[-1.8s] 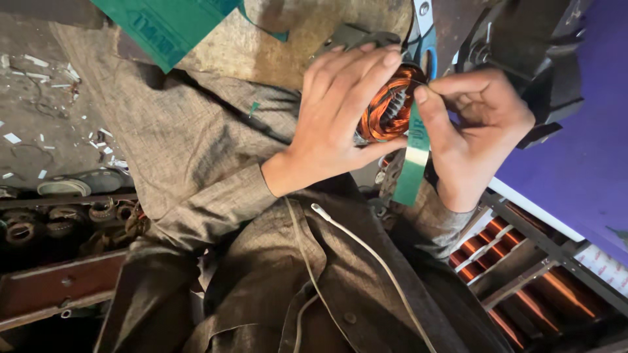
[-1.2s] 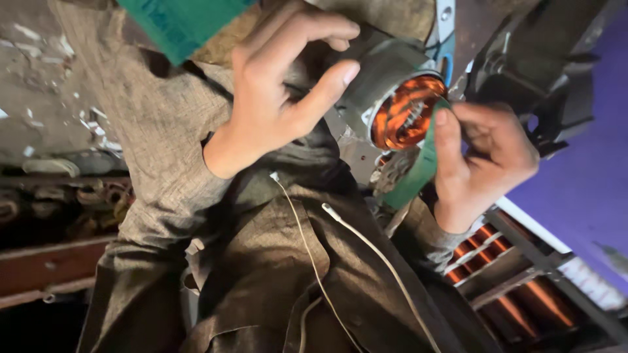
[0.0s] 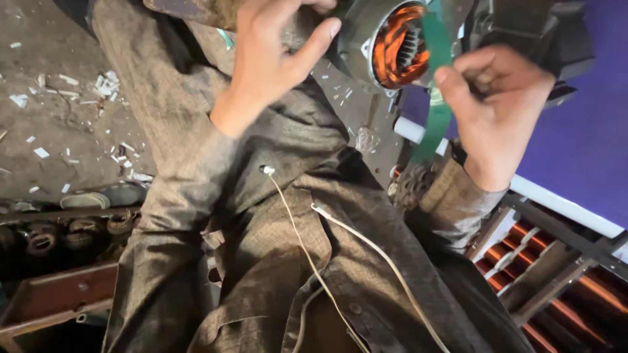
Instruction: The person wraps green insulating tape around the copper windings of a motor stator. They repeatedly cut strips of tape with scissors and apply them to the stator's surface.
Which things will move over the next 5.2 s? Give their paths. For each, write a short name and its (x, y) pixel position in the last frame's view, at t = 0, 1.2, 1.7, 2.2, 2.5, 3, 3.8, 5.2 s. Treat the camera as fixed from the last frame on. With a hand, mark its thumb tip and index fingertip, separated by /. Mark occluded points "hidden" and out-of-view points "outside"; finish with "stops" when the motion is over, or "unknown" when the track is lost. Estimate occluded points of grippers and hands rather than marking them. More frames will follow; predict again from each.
motor stator with copper windings: (385, 41) (332, 8) stops
blue-handled scissors: hidden (369, 94) (354, 70) (364, 74) (372, 65) (396, 72) (363, 88) (411, 54)
green insulating tape strip: (439, 83) outside outside outside outside (337, 20) (335, 25) (303, 60)
left hand: (336, 25)/(329, 1) outside outside (405, 1)/(388, 18) (395, 5)/(383, 15) (369, 48)/(358, 45) (341, 37)/(333, 40) (321, 69)/(328, 59)
right hand: (443, 73)/(452, 73) (344, 132)/(341, 138) (328, 118)/(338, 114) (338, 129)/(339, 105) (345, 113)/(351, 106) (395, 118)/(411, 113) (351, 129)/(366, 129) (341, 121)/(342, 108)

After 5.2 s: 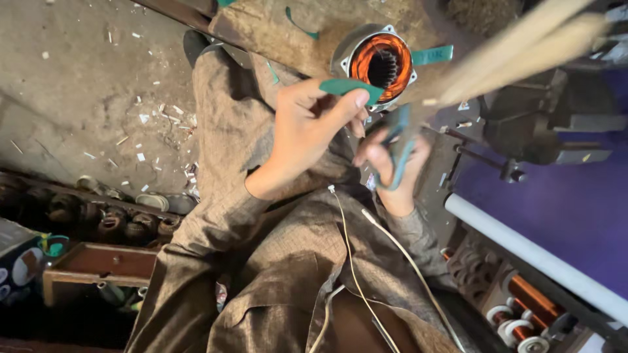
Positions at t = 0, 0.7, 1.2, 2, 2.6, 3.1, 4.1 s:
blue-handled scissors: (427, 106) (371, 128) (381, 126) (381, 124) (380, 128) stops
green insulating tape strip: (350, 89) (346, 82) (330, 74) (323, 78) (331, 86) (332, 93) (327, 80)
left hand: (361, 97)/(368, 93) (360, 92)/(359, 96) (342, 87)/(337, 94) (334, 95)/(335, 101) (338, 97)/(339, 107) (337, 104)/(339, 111) (331, 91)/(334, 99)
right hand: (368, 145)/(370, 142) (349, 169)/(355, 166) (370, 164)/(380, 161) (374, 181)/(380, 173) (366, 177)/(377, 175) (365, 183)/(376, 180) (364, 186)/(371, 175)

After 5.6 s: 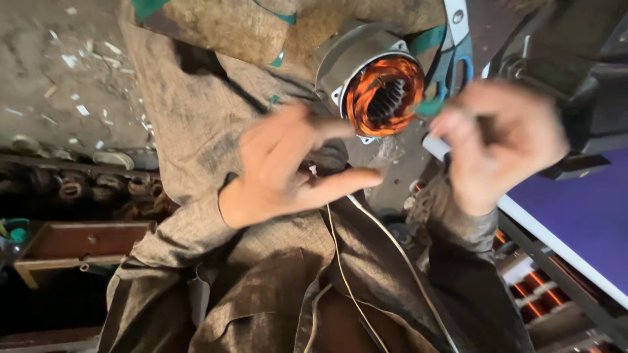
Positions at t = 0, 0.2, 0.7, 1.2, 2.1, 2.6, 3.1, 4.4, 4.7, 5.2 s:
motor stator with copper windings: (373, 84) (361, 94) (333, 74) (333, 73) (362, 92) (364, 92) (365, 80) (368, 116) (366, 108) (361, 104)
green insulating tape strip: (430, 106) (412, 81) (369, 84) (369, 92) (418, 89) (399, 82) (397, 84) hidden (407, 101) (391, 102)
left hand: (375, 178)/(350, 129) (372, 162)/(333, 88) (353, 161)/(319, 83) (353, 157)/(333, 84) (371, 81)/(355, 68) (371, 82)/(371, 65) (363, 82)/(371, 64) (400, 78)/(391, 67) (394, 69)/(398, 67) (343, 48)/(359, 26)
right hand: (444, 113)/(457, 99) (424, 80)/(438, 65) (381, 94)/(381, 78) (394, 88)/(379, 78) (432, 94)/(446, 85) (416, 81)/(420, 65) (413, 94)/(419, 79) (413, 92)/(421, 82) (429, 98)/(439, 86) (400, 98)/(399, 70)

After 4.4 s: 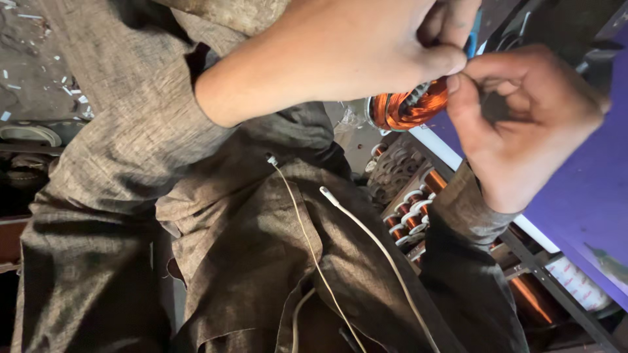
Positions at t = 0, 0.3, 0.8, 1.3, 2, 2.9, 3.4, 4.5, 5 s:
motor stator with copper windings: (404, 98) (403, 89) (398, 83) (395, 79) (405, 84) (406, 74) (362, 54) (397, 50) (387, 46)
green insulating tape strip: hidden hidden hidden hidden hidden hidden hidden outside (526, 41)
left hand: (446, 57)/(440, 42) (453, 46)/(450, 43) (412, 11)/outside (425, 79)/(423, 18) (441, 38)/(454, 32) (435, 49)/(433, 27) (378, 88)/outside (396, 117)/(401, 10) (397, 111)/(401, 40)
right hand: (458, 75)/(472, 65) (481, 85)/(491, 72) (468, 86)/(452, 47) (434, 85)/(439, 60) (488, 62)/(458, 47) (472, 58)/(477, 38) (472, 59)/(439, 16) outside (524, 11)/(542, 3)

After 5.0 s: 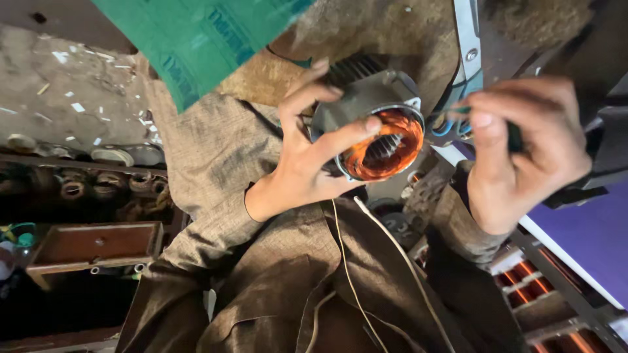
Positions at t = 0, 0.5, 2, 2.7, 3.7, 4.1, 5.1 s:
motor stator with copper windings: (371, 123) (367, 113) (395, 137) (381, 133) (378, 116) stops
blue-handled scissors: (470, 64) (470, 64) (470, 64) (470, 64) (457, 45) (390, 138) (409, 143)
green insulating tape strip: (486, 120) (426, 117) (462, 151) (455, 148) (479, 161) (484, 155) (439, 155)
left hand: (384, 172)/(371, 128) (375, 150)/(361, 146) (390, 128)/(376, 117) (412, 114)/(385, 104) (470, 164)/(471, 155) (479, 160)/(475, 146) (458, 170)/(451, 165)
right hand: (468, 106)/(482, 101) (427, 116)/(425, 93) (444, 131)/(453, 125) (447, 138)/(462, 139) (437, 109)/(465, 95) (361, 166)/(361, 167) (383, 181)/(389, 177)

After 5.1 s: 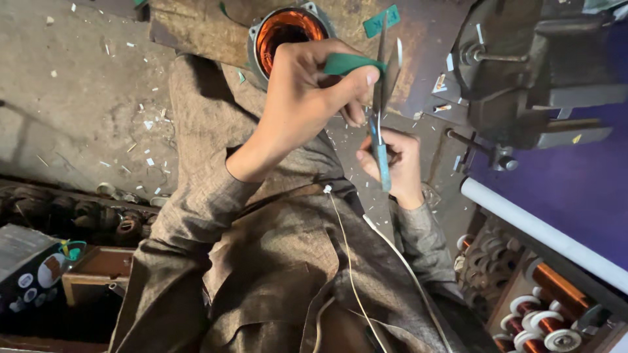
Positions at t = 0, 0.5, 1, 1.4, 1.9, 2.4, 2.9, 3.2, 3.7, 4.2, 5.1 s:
motor stator with copper windings: (289, 39) (289, 39) (289, 39) (289, 39) (289, 39) (289, 39) (289, 39) (289, 39) (289, 39) (289, 39) (292, 58)
blue-handled scissors: (378, 116) (392, 115) (446, 115) (466, 73) (353, 120) (359, 108) (371, 106) (375, 109) (407, 80) (400, 28) (400, 28)
green insulating tape strip: (351, 64) (323, 81) (344, 111) (354, 99) (325, 76) (313, 72) (310, 80) (307, 84) (301, 86) (344, 123) (288, 41)
left hand: (370, 73)/(370, 77) (345, 99)/(335, 108) (341, 103)/(329, 89) (351, 131)/(334, 91) (329, 83)/(336, 84) (323, 79)/(325, 83) (317, 88)/(314, 99) (317, 94)/(314, 103) (295, 85)/(309, 100) (325, 121)/(325, 145) (328, 133)/(298, 81)
right hand: (358, 154)/(365, 152) (407, 159)/(418, 150) (385, 157)/(392, 122) (377, 108)/(389, 95) (337, 175)/(333, 154) (345, 164)/(350, 157) (381, 156)/(387, 150) (386, 155)/(398, 152) (397, 136)/(399, 114) (347, 112)/(349, 102) (298, 44)/(292, 11)

